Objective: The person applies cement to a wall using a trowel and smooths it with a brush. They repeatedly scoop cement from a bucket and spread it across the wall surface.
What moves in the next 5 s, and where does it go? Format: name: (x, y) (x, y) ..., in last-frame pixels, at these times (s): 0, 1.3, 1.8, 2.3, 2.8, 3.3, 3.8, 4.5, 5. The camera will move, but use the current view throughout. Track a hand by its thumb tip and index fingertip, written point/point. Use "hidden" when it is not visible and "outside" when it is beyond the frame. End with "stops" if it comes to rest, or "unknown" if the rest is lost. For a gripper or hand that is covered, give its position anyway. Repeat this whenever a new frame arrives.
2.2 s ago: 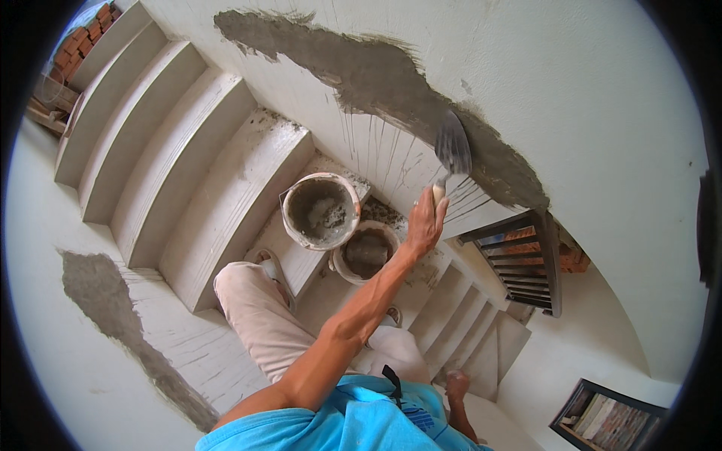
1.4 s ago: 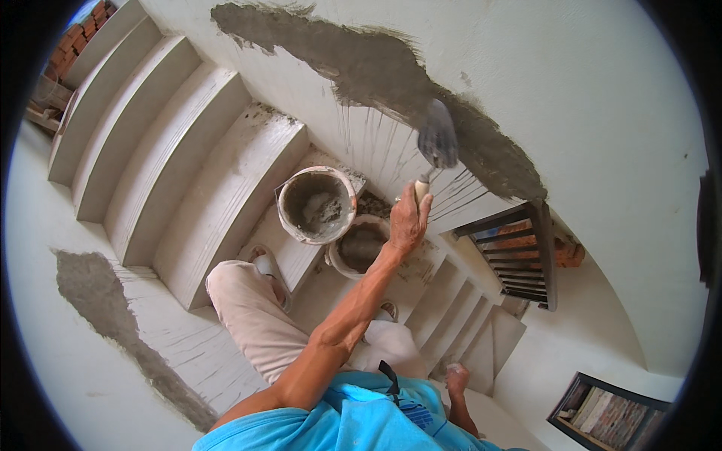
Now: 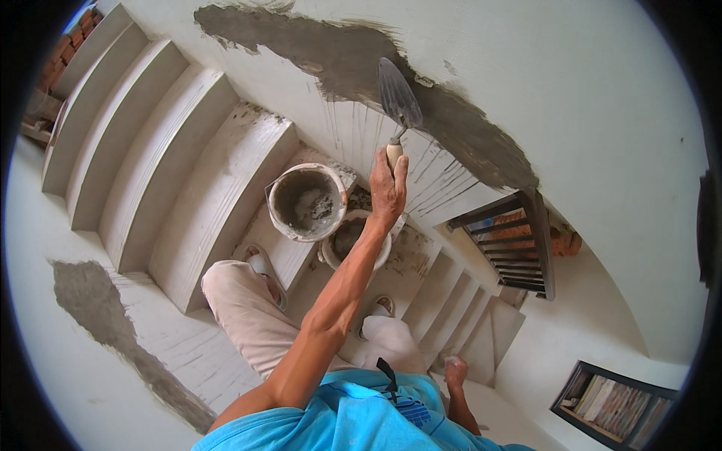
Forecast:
pointed steel trowel with wooden handle: (400, 109) (379, 105) (443, 131) (363, 89) (366, 86) (375, 91) (435, 144) (358, 87) (369, 90)
left hand: (404, 160)/(395, 153) (391, 151)/(381, 145) (431, 174)/(422, 159) (376, 134)/(363, 130) (377, 132)/(360, 122) (380, 140)/(363, 125) (414, 188)/(404, 164) (364, 132)/(349, 120) (373, 137)/(357, 122)

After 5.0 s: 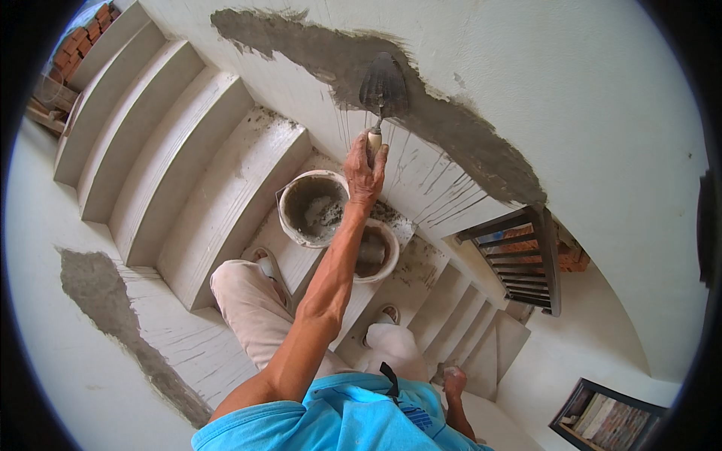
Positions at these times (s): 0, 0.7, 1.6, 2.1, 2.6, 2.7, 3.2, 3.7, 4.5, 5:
pointed steel trowel with wooden handle: (381, 100) (326, 153) (330, 106) (282, 158) (269, 148) (267, 146) (245, 151) (240, 167) (247, 164) (236, 159)
paintbrush with wooden handle: (441, 372) (440, 364) (454, 222) (420, 93) (419, 91) (435, 111) (366, 228) (381, 245) (383, 249) (384, 255)
left hand: (384, 147)/(368, 132) (363, 182)/(356, 178) (338, 148)/(326, 143) (285, 190)/(279, 186) (272, 183)/(266, 184) (269, 182)/(262, 182) (247, 179)/(244, 180) (239, 191)/(231, 191) (239, 202)/(232, 203) (235, 192)/(230, 194)
right hand: (446, 372)/(444, 374) (444, 365)/(442, 364) (462, 251)/(455, 247) (428, 117)/(421, 112) (422, 124)/(420, 120) (430, 146)/(429, 141) (379, 232)/(375, 233) (383, 256)/(381, 250) (382, 249)/(383, 249) (388, 266)/(389, 265)

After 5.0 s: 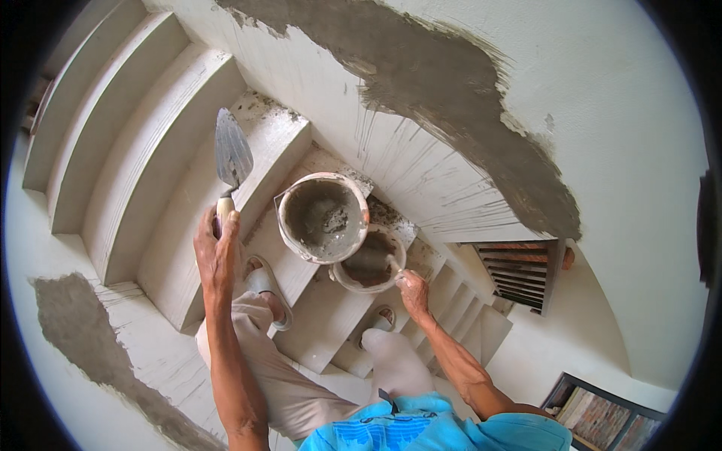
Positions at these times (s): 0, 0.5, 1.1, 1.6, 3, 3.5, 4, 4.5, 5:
pointed steel trowel with wooden handle: (232, 167) (238, 160) (235, 162) (234, 163) (245, 160) stops
paintbrush with wooden handle: (395, 267) (451, 194) (493, 114) (464, 120) (474, 133) (475, 141) (477, 134) (483, 124) (480, 144)
left hand: (235, 212)/(226, 211) (240, 202)/(233, 201) (239, 200)/(232, 200) (240, 203)/(234, 201) (246, 203)/(239, 200) stops
right hand: (399, 280)/(400, 279) (449, 246)/(449, 238) (486, 184)/(490, 174) (467, 179)/(470, 170) (470, 191)/(469, 179) (475, 192)/(471, 189) (478, 191)/(475, 187) (484, 189)/(480, 185) (485, 198)/(480, 194)

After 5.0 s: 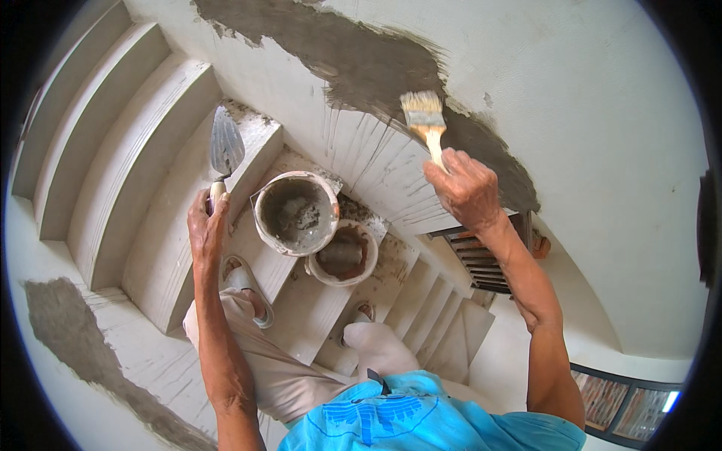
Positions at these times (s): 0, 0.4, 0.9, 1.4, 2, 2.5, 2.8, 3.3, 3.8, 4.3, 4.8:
pointed steel trowel with wooden handle: (224, 158) (224, 158) (226, 157) (329, 140) (398, 122) (404, 112) (403, 111) (387, 109) (400, 104) (396, 106) (390, 107)
paintbrush with wooden handle: (428, 126) (425, 131) (434, 122) (423, 267) (448, 349) (444, 359) (443, 361) stops
left hand: (226, 193)/(219, 193) (226, 193)/(219, 193) (230, 194)/(222, 193) (313, 197)/(301, 176) (395, 168)/(381, 155) (403, 158)/(387, 144) (404, 155)/(388, 142) (390, 150)/(374, 138) (396, 149)/(381, 132) (387, 152)/(375, 135) (379, 154)/(368, 136)
right hand: (436, 173)/(431, 169) (434, 172)/(432, 172) (448, 172)/(451, 175) (432, 298)/(429, 296) (447, 348)/(446, 349) (443, 359)/(441, 359) (444, 361)/(441, 360) (444, 363)/(440, 363) (441, 364)/(438, 362) stops

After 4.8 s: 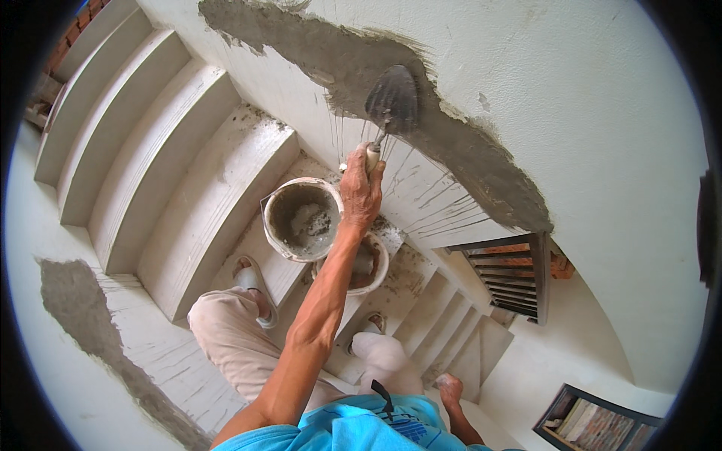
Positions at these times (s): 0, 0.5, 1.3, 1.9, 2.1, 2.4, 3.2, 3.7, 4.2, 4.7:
pointed steel trowel with wooden handle: (390, 114) (386, 119) (388, 104) (384, 103) (361, 108) (376, 103) (367, 107) (377, 127) (387, 139) (387, 117)
left hand: (378, 163)/(367, 144) (376, 167)/(364, 148) (377, 152)/(363, 131) (375, 151)/(360, 132) (362, 155)/(346, 138) (371, 152)/(356, 133) (366, 157)/(349, 138) (372, 171)/(357, 152) (375, 180)/(365, 160) (380, 166)/(368, 145)

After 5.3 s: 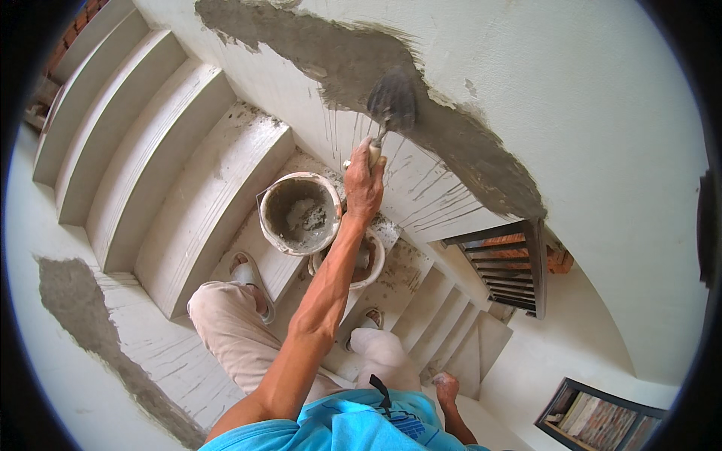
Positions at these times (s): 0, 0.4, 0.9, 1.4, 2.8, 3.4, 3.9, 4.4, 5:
pointed steel trowel with wooden handle: (390, 115) (396, 114) (399, 111) (396, 109) (338, 107) (322, 110) (387, 101) (329, 136) (345, 109)
left hand: (381, 159)/(369, 139) (389, 165)/(375, 142) (393, 162)/(380, 138) (392, 159)/(377, 135) (345, 150)/(328, 133) (337, 150)/(320, 135) (388, 153)/(370, 128) (341, 173)/(323, 160) (345, 156)/(330, 139)

